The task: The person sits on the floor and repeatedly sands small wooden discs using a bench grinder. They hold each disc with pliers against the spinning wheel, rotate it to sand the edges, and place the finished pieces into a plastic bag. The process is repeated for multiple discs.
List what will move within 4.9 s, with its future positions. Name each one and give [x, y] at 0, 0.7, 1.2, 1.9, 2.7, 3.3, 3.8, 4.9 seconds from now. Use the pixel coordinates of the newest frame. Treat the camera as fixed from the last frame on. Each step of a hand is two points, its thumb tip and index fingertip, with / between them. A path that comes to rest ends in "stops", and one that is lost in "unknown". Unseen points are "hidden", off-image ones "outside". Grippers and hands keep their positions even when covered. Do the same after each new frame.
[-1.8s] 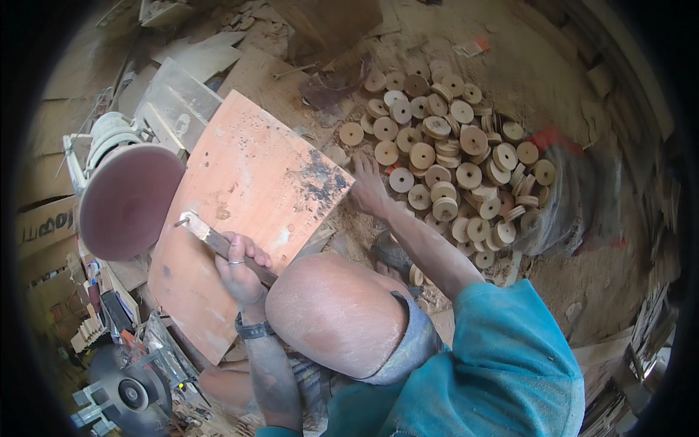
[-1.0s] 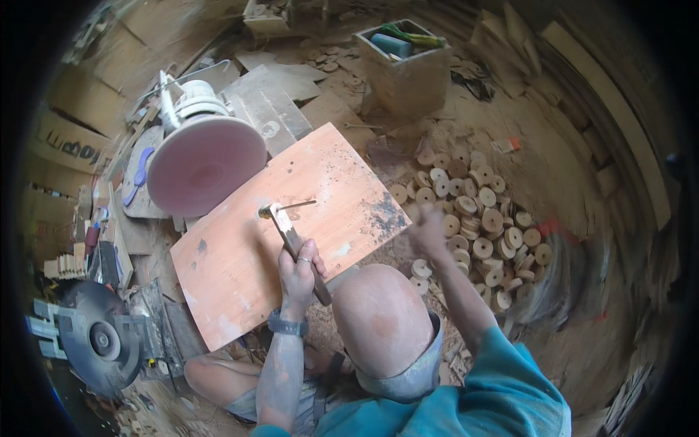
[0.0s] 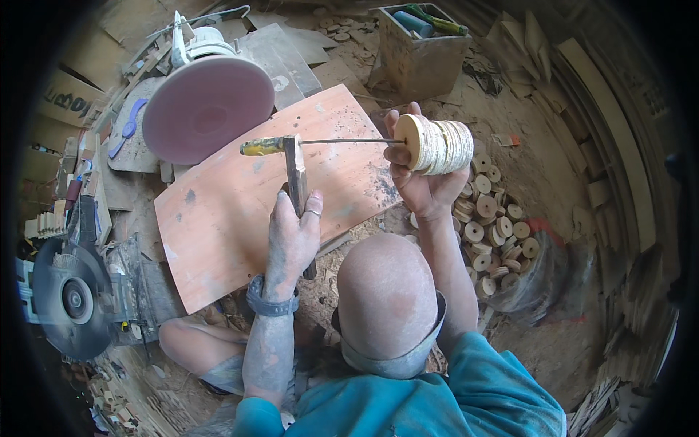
wooden handle with yellow screwdriver spindle: [296, 177] [298, 180] [291, 182] [299, 185] [290, 196] [292, 197] [293, 196] [307, 178]
tall stack of wooden discs: [434, 145] [408, 141] [395, 138] [367, 135] [298, 155] [302, 156] [304, 158] [335, 143]
short stack of wooden discs: hidden hidden hidden hidden [437, 262] [439, 239] [442, 235] [393, 137]
left hand: [316, 191]/[304, 208] [318, 192]/[308, 204] [313, 194]/[304, 206] [320, 194]/[313, 209] [308, 201]/[302, 214] [310, 200]/[305, 213] [312, 203]/[309, 210] [330, 188]/[317, 195]
right hand: [469, 138]/[415, 106] [446, 128]/[429, 102] [383, 146]/[412, 106] [385, 131]/[386, 111] [439, 268]/[448, 258] [435, 242]/[452, 234] [440, 235]/[452, 218] [381, 163]/[413, 139]

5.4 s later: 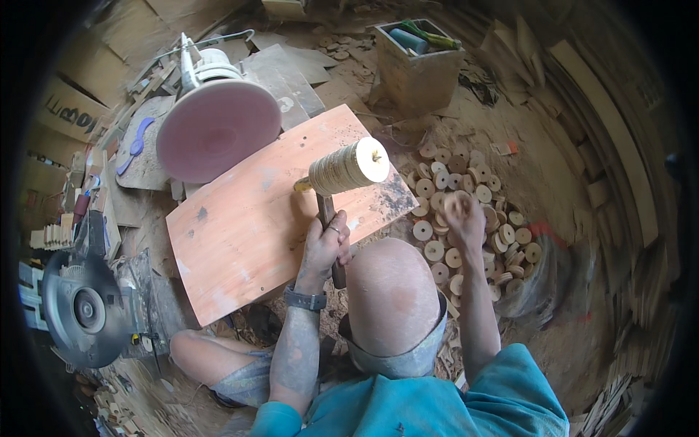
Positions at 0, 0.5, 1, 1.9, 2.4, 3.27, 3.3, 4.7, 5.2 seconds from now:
wooden handle with yellow screwdriver spindle: [325, 208] [243, 245] [265, 238] [259, 203] [258, 176] [265, 170] stops
tall stack of wooden discs: [332, 174] [231, 216] [257, 205] [258, 167] [255, 142] stops
short stack of wooden discs: [364, 163] [219, 196] [272, 182] [284, 142] [273, 120] stops
flat pale wooden stick: [455, 285] [455, 285] [474, 221] [307, 157] [293, 125] [300, 118] stops
left hand: [343, 211]/[341, 223] [254, 243]/[258, 259] [279, 235]/[281, 252] [275, 200]/[272, 208] [271, 169]/[273, 180] [278, 164]/[281, 176] stops
right hand: [442, 213]/[459, 201] [440, 304]/[448, 295] [476, 250]/[479, 243] [324, 177]/[320, 162] [304, 141]/[311, 138] [312, 138]/[315, 129] stops

